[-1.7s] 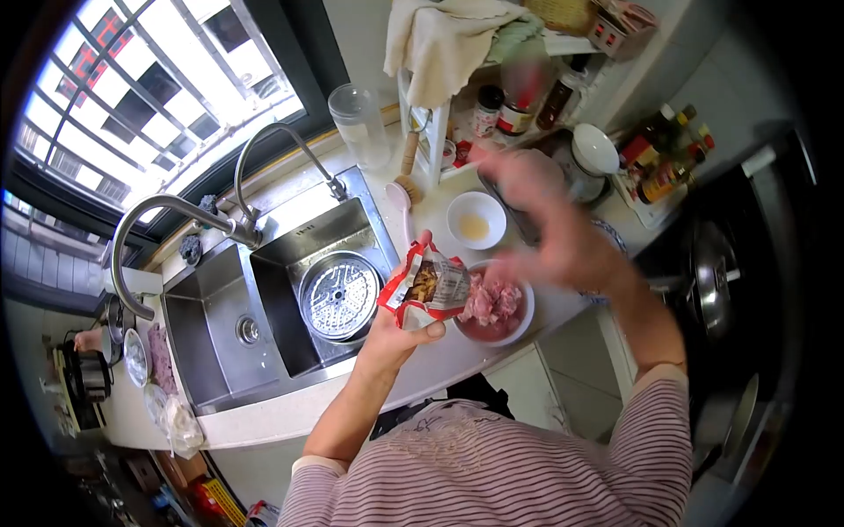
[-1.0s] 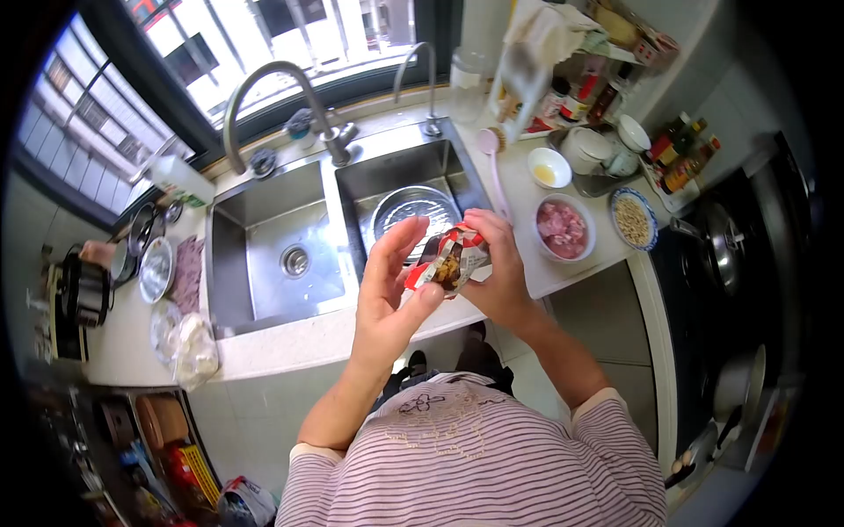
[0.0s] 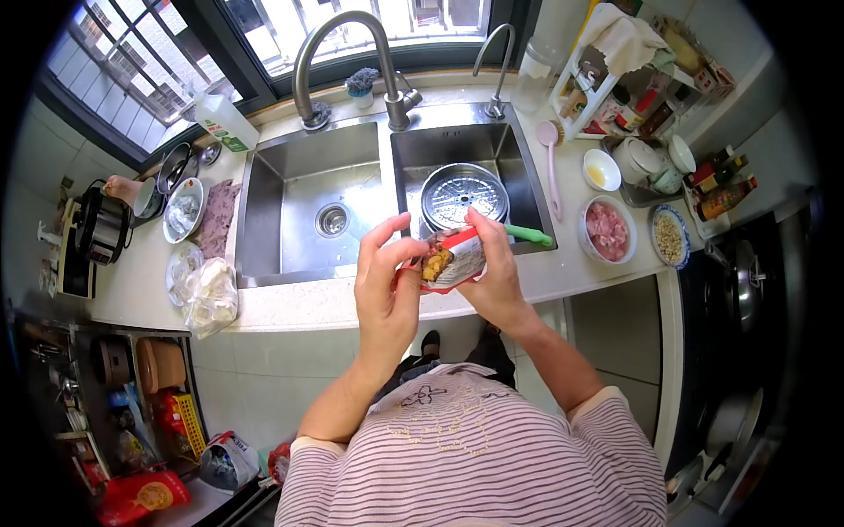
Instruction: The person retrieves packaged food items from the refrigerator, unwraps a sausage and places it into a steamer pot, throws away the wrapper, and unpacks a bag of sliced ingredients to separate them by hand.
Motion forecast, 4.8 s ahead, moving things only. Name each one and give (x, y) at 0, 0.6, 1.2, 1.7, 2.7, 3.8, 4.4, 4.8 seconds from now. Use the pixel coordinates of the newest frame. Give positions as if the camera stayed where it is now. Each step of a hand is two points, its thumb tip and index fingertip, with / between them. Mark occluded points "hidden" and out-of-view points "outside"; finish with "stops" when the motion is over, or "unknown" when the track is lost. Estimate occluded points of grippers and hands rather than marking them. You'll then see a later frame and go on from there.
red and white food wrapper: (448, 260) (477, 257) (630, 354) (680, 465) (755, 448) (752, 439) (749, 444) (744, 455)
dark sausage-shaped roll: (437, 263) hidden hidden hidden hidden (757, 426) (755, 431) (751, 441)
left hand: (413, 257)/(419, 247) (420, 246)/(433, 233) (606, 325)/(620, 330) (689, 443)/(686, 447) (762, 426)/(757, 429) (762, 419)/(758, 417) (758, 424)/(754, 423) (755, 436)/(750, 434)
right hand: (452, 271)/(473, 211) (513, 273)/(517, 228) (652, 372)/(665, 358) (682, 480)/(681, 475) unknown

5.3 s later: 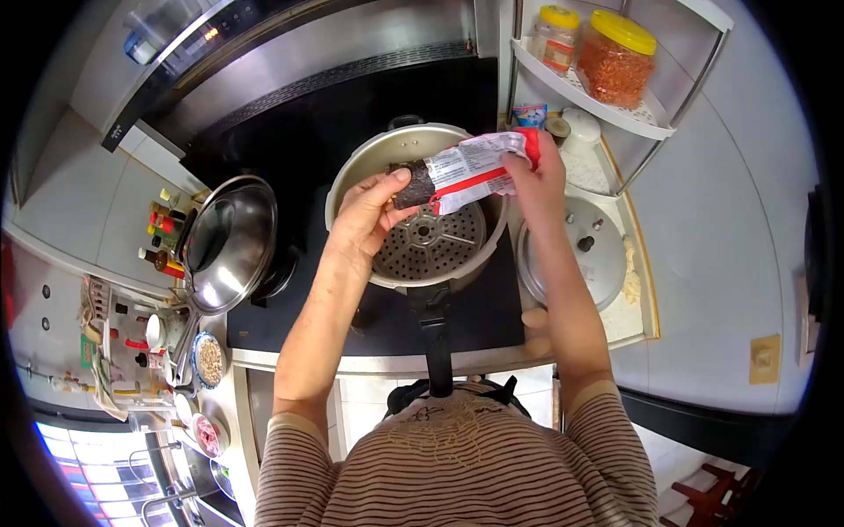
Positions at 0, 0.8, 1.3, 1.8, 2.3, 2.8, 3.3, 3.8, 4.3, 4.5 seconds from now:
red and white food wrapper: (477, 169) (436, 173) (494, 129) (524, 161) (494, 164) (365, 180) (324, 210) (356, 301) (348, 315) (332, 337)
dark sausage-shaped roll: (414, 183) (398, 164) (399, 170) (444, 197) (445, 205) (436, 220) (423, 197) (377, 179) (372, 175) (387, 164)
left hand: (404, 172)/(409, 175) (404, 154)/(403, 150) (382, 155)/(382, 157) (435, 172)/(428, 186) (412, 162)/(413, 181) (327, 169)/(334, 170) (283, 217)/(290, 198) (360, 218)/(361, 194) (331, 241)/(334, 245) (311, 270)/(315, 276)
right hand: (509, 156)/(516, 135) (466, 186)/(444, 133) (512, 139)/(517, 122) (525, 179)/(524, 160) (503, 184)/(501, 162) (375, 198)/(381, 148) (427, 214)/(428, 176) (376, 177)/(359, 134) (376, 169)/(349, 127) (386, 152)/(362, 117)

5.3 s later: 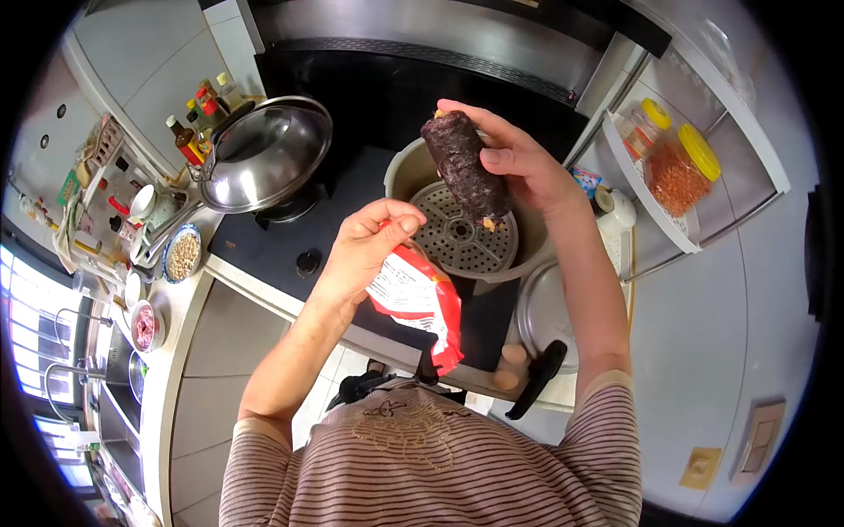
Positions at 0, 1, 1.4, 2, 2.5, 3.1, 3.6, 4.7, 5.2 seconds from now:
red and white food wrapper: (417, 298) (352, 291) (339, 262) (325, 259) (316, 273) (336, 270) (363, 270) outside outside
dark sausage-shaped roll: (466, 169) (471, 212) (466, 210) (448, 211) (458, 201) (452, 202) (442, 204) hidden hidden
left hand: (413, 217)/(418, 220) (312, 243)/(319, 244) (295, 237)/(304, 238) (282, 243)/(288, 242) (280, 253)/(287, 253) (294, 247)/(302, 248) (296, 223)/(312, 228) outside outside
right hand: (481, 157)/(446, 107) (474, 218)/(475, 185) (472, 217)/(472, 180) (468, 213)/(441, 189) (469, 204)/(454, 182) (466, 231)/(451, 231) (397, 268)/(387, 228) outside outside

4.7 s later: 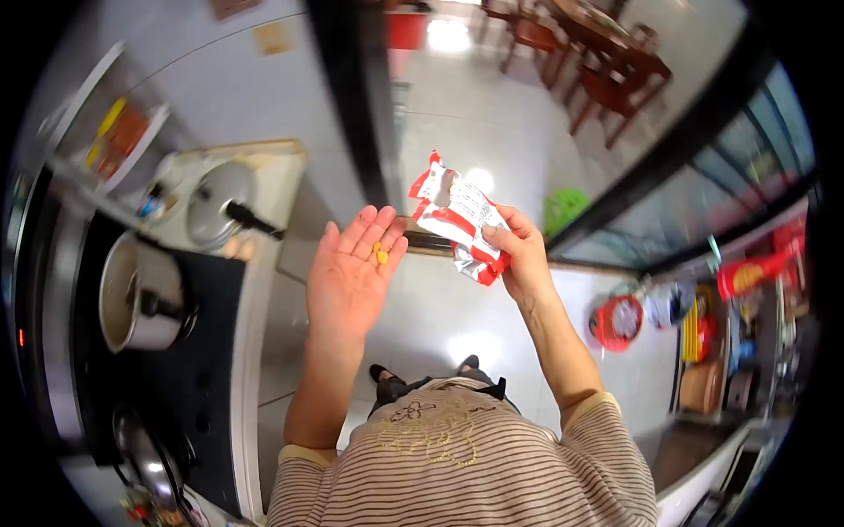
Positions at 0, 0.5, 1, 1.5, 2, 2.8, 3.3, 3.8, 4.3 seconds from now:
red and white food wrapper: (459, 217) (675, 318) (691, 335) (647, 317) (624, 312) (669, 340) hidden hidden hidden
left hand: (331, 225)/(373, 211) (678, 319)/(680, 308) (694, 327)/(693, 324) (649, 310)/(648, 306) (624, 314)/(618, 312) (670, 339)/(669, 336) (678, 410)/(677, 410) outside outside
right hand: (486, 228)/(484, 210) (672, 335)/(673, 329) (688, 346)/(688, 345) (642, 343)/(643, 343) (620, 323)/(622, 320) (659, 388)/(656, 387) (650, 457)/(645, 459) outside outside

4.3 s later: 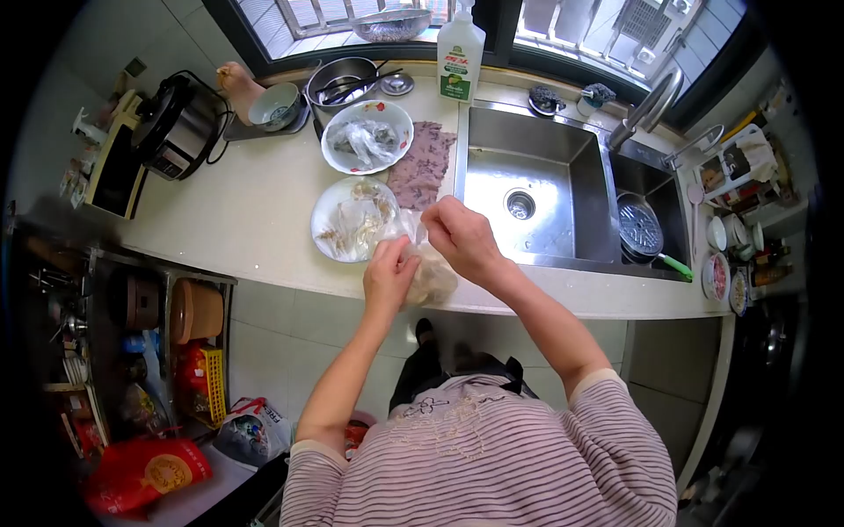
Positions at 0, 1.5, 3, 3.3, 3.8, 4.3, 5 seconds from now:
clear plastic bag of pale food pieces: (422, 263) (663, 392) (741, 414) (744, 415) (737, 414) (739, 412) (743, 407)
left hand: (413, 259)/(409, 249) (693, 375)/(696, 377) (758, 399)/(759, 402) (749, 416)/(750, 420) (742, 410)/(742, 407) stops
right hand: (432, 226)/(431, 217) (707, 406)/(703, 402) (741, 436)/(741, 429) (742, 434)/(742, 428) (735, 437)/(736, 433) (739, 433)/(738, 430) (739, 415)/(740, 413)

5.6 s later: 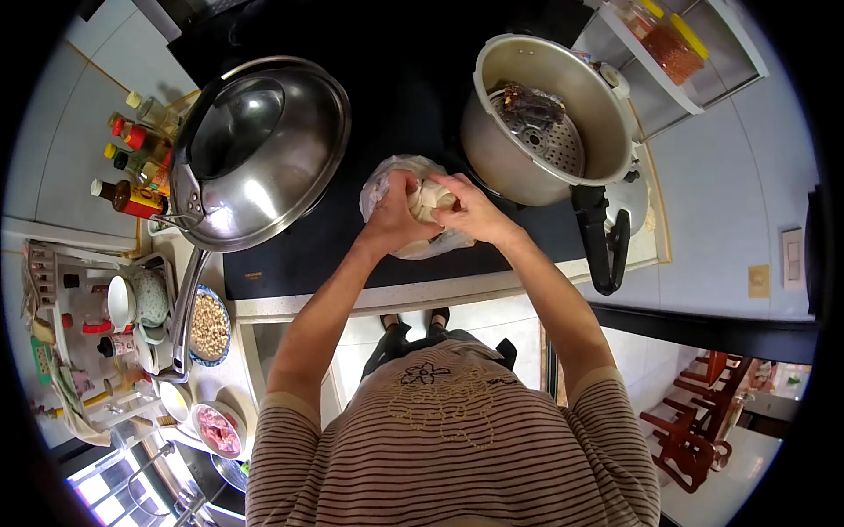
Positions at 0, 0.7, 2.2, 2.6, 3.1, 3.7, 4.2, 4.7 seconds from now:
clump of pale food pieces: (429, 200) (426, 201) (426, 196) (425, 200) (392, 206) (422, 209) (423, 220) (431, 206)
left hand: (437, 229)/(412, 184) (427, 226)/(410, 180) (414, 212)/(413, 173) (408, 208)/(404, 178) (377, 202)/(375, 180) (403, 195)/(409, 185) (400, 189)/(414, 199) (436, 198)/(421, 199)
right hand: (436, 215)/(431, 180) (450, 229)/(448, 196) (442, 215)/(441, 188) (465, 294)/(471, 279) (414, 208)/(412, 187) (461, 221)/(479, 194) (441, 202)/(433, 203) (449, 194)/(446, 190)

